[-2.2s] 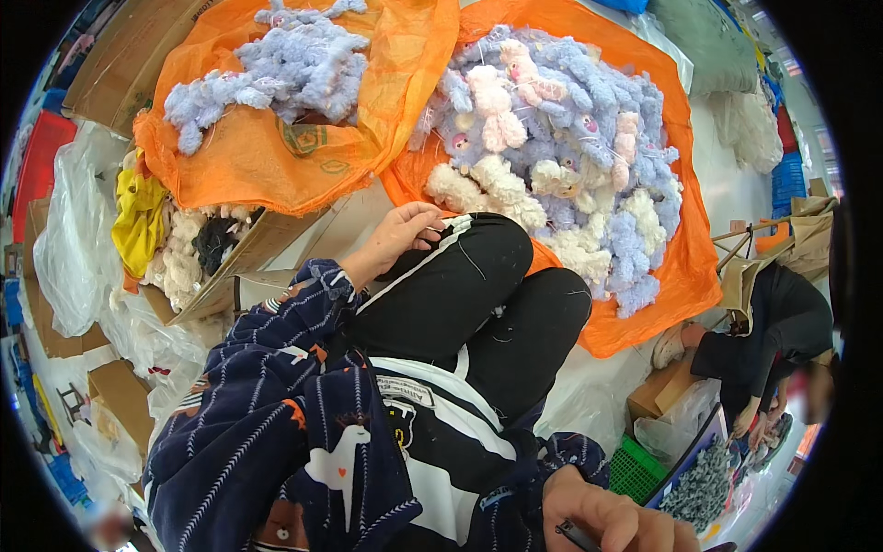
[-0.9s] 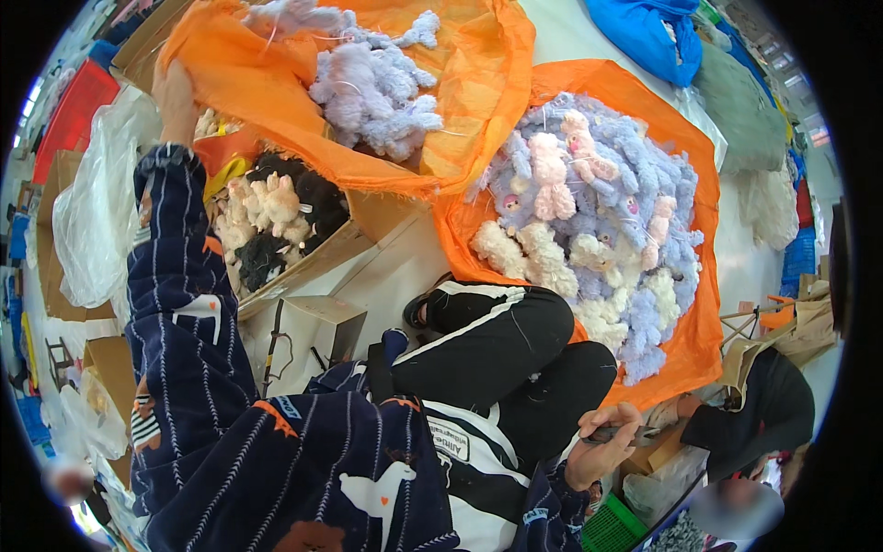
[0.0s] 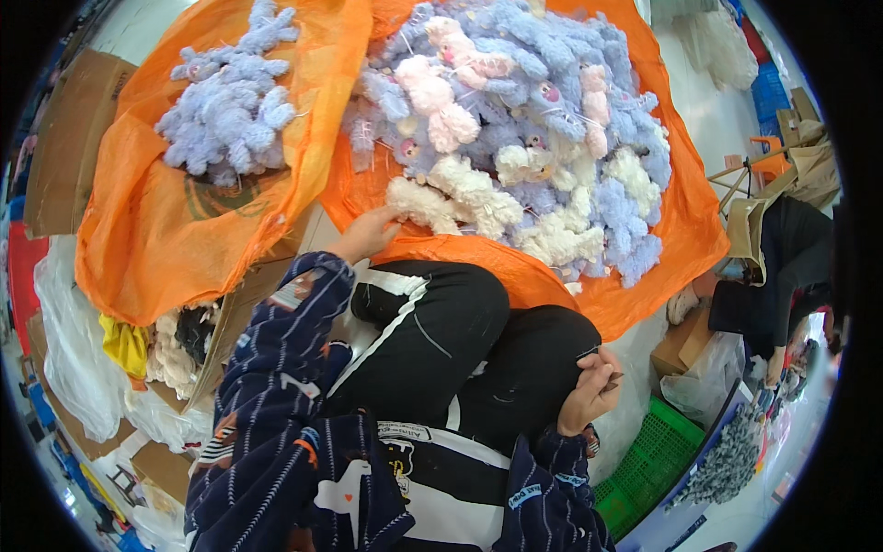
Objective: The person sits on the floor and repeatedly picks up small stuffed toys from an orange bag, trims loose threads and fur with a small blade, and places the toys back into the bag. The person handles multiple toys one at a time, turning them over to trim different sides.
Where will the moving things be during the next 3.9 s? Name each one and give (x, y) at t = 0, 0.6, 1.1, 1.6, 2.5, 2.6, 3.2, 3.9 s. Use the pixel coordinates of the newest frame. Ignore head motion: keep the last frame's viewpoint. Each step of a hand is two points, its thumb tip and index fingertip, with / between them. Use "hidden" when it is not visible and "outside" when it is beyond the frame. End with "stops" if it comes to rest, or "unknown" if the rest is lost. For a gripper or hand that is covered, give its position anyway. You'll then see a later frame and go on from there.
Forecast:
small dark thread snips: (602, 364) (617, 389) (623, 385) (614, 378) (483, 384) (487, 384) (490, 387) (503, 381)
lavender plush bunny doll: hidden (497, 259) (495, 269) (504, 243) (428, 329) (430, 329) (449, 327) (464, 330)
left hand: (398, 225)/(401, 215) (457, 259)/(455, 253) (469, 257)/(462, 249) (489, 241)/(486, 244) (393, 387)/(406, 370) (390, 377)/(403, 361) (446, 369)/(450, 328) (453, 380)/(455, 334)
right hand: (605, 367)/(600, 350) (624, 374)/(599, 373) (629, 378)/(612, 369) (605, 354)/(591, 361) (457, 381)/(473, 356) (459, 382)/(476, 357) (476, 376)/(490, 372) (487, 373)/(494, 374)

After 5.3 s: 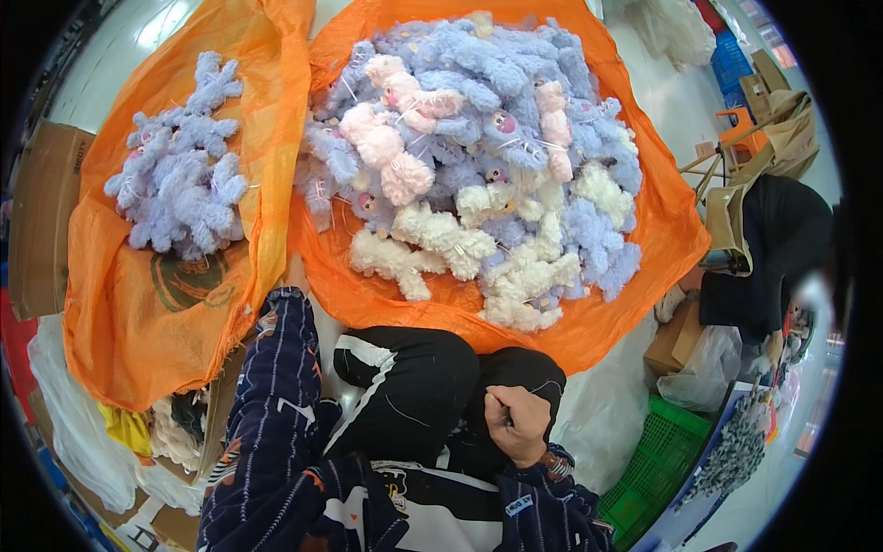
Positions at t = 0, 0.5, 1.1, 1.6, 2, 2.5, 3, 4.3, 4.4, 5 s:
deep orange woven bag: (490, 186) (498, 177) (492, 205) (487, 207) (479, 185) (476, 192) stops
small dark thread snips: (502, 411) (512, 397) (532, 367) (485, 275) (494, 265) (512, 247) hidden (424, 416) (426, 414) (441, 405)
lavender plush bunny doll: (508, 131) (508, 131) (508, 131) (508, 131) (520, 205) (461, 229) (441, 413) (377, 407) (378, 405) (386, 398)
left hand: (300, 245)/(306, 243) (315, 205)/(338, 209) (374, 362)/(386, 357) (406, 387)/(392, 375) (386, 386)/(376, 371) (378, 349)/(365, 313) (405, 474)/(422, 401) (351, 412)/(360, 399) (352, 411)/(361, 399) (342, 392)/(360, 369)
right hand: (490, 396)/(491, 390) (496, 381)/(502, 378) (523, 364)/(530, 357) (471, 267)/(476, 265) (469, 221)/(472, 229) (485, 241)/(478, 241) (476, 369)/(440, 358) (394, 402)/(390, 381) (396, 401)/(392, 380) (408, 394)/(405, 379)

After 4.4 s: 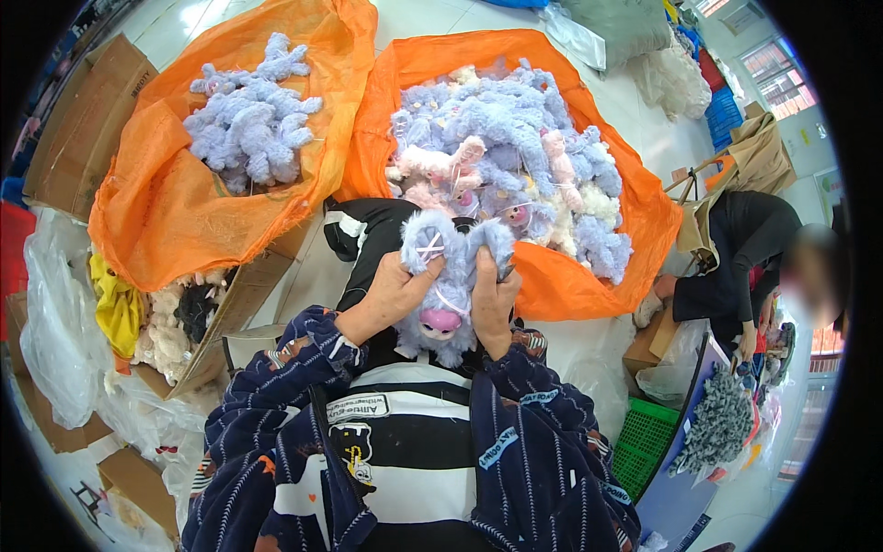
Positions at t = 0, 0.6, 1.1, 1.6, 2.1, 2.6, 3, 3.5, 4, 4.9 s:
small dark thread snips: (504, 272) (511, 273) (539, 261) (532, 260) (477, 310) (465, 315) (502, 305) (526, 286) (471, 312) (462, 310)
lavender plush bunny doll: (444, 293) (448, 292) (465, 293) (465, 296) (467, 292) (465, 298) (455, 268) (454, 264) (440, 238) (437, 227)
left hand: (442, 263)/(447, 261) (438, 243)/(448, 236) (444, 349)/(456, 326) (454, 349)/(461, 318) (456, 339)/(464, 308) (463, 341)/(471, 311) (456, 306)/(463, 296) (454, 316)/(460, 292) (451, 293)/(454, 285) (454, 273)/(460, 254)
right hand: (483, 253)/(475, 245) (487, 257)/(480, 255) (521, 241)/(504, 236) (502, 250)/(503, 239) (483, 324)/(479, 279) (475, 327)/(466, 295) (490, 311)/(495, 287) (502, 287)/(492, 277) (471, 313)/(474, 302) (456, 309)/(461, 287)

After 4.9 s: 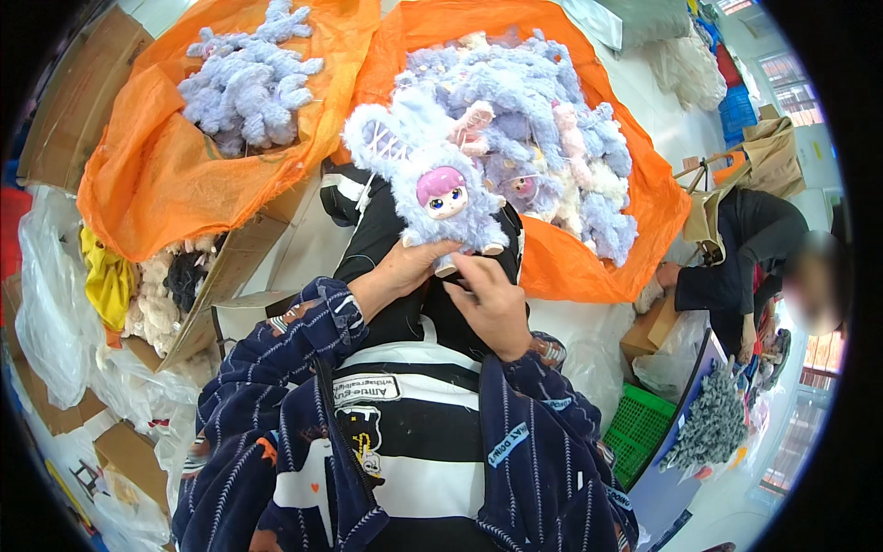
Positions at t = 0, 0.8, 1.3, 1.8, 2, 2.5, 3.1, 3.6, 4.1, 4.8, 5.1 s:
small dark thread snips: (462, 283) (519, 255) (503, 291) (458, 269) (524, 169) (482, 155) (563, 173) (515, 254) (524, 248) (516, 231) (526, 242)
lavender plush bunny doll: (439, 193) (445, 198) (414, 202) (365, 200) (230, 56) (249, 90) stops
pink plush bunny doll: (469, 128) (469, 128) (469, 128) (469, 128) (469, 128) (444, 126) (466, 175) (456, 262) (462, 256) (454, 259) (480, 271)
left hand: (455, 243)/(462, 223) (456, 251)/(466, 228) (420, 225)/(427, 192) (348, 169)/(366, 161) (246, 108)/(283, 81) (467, 225)/(474, 217) (490, 246)/(487, 183) (470, 265)/(476, 251) (461, 268)/(469, 245) (451, 241)/(457, 230) (439, 334)/(454, 295)
right hand: (456, 282)/(462, 258) (485, 264)/(493, 244) (470, 286)/(487, 264) (431, 267)/(446, 234) (498, 166)/(496, 164) (470, 151)/(474, 161) (524, 181)/(522, 181) (486, 259)/(506, 221) (493, 237)/(496, 227) (484, 221)/(481, 209) (516, 219)/(509, 207)

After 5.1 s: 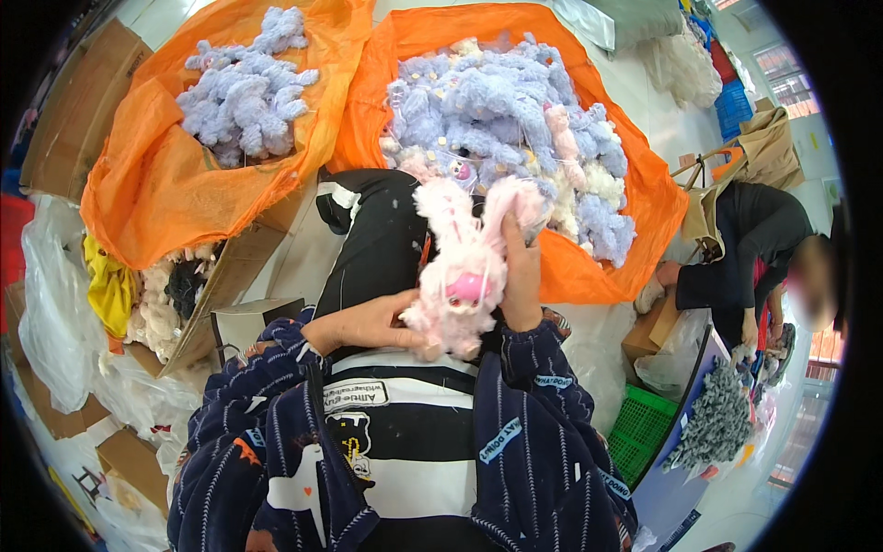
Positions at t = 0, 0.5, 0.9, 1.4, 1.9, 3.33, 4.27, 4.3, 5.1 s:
small dark thread snips: (514, 243) (532, 261) (501, 252) (512, 247) (524, 242) (501, 263) (440, 267) (454, 254) (512, 154)
pink plush bunny doll: (462, 272) (473, 278) (449, 272) (440, 271) (463, 265) (429, 201) (345, 182) (324, 153) (291, 86)
left hand: (428, 337)/(444, 298) (443, 322)/(456, 292) (441, 231)/(448, 219) (421, 214)/(431, 197) (428, 324)/(445, 288) (437, 268)/(448, 234) (310, 162)/(338, 156) (275, 145)/(307, 135) (452, 223)/(454, 207)
right hand: (502, 221)/(496, 210) (500, 246)/(498, 229) (462, 250)/(464, 228) (452, 247)/(448, 236) (491, 226)/(484, 213) (475, 260)/(474, 260) (422, 275)/(429, 249) (437, 257)/(444, 234) (500, 153)/(504, 152)

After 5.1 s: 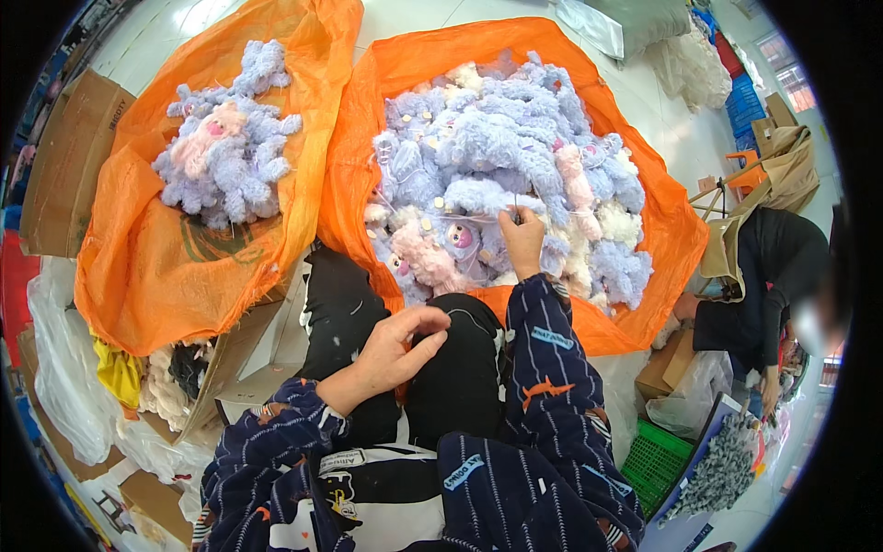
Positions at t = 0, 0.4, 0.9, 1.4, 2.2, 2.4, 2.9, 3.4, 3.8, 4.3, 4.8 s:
small dark thread snips: (517, 215) (516, 397) (500, 360) (513, 365) (460, 422) (484, 405) (499, 397) (477, 400) (464, 383) (487, 414) (482, 419)
lavender plush bunny doll with loose ribbon: (490, 199) (464, 344) (420, 401) (443, 400) (429, 357) (425, 351) (412, 329) (359, 336) (373, 341) (431, 358) (452, 368)
left hand: (443, 338)/(445, 317) (449, 349)/(433, 292) (427, 373)/(434, 348) (429, 432)/(444, 389) (432, 394)/(442, 357) (434, 393)/(440, 351) (414, 368)/(417, 345) (379, 367)/(393, 329) (403, 370)/(405, 331) (425, 354)/(433, 327) (451, 374)/(439, 329)
right hand: (504, 216)/(509, 213) (482, 387)/(489, 368) (458, 362)/(458, 348) (488, 363)/(497, 343) (460, 422)/(461, 409) (460, 401)/(476, 396) (458, 393)/(475, 389) (447, 397)/(467, 368) (428, 389)/(451, 355) (461, 409)/(472, 391) (462, 412)/(463, 401)

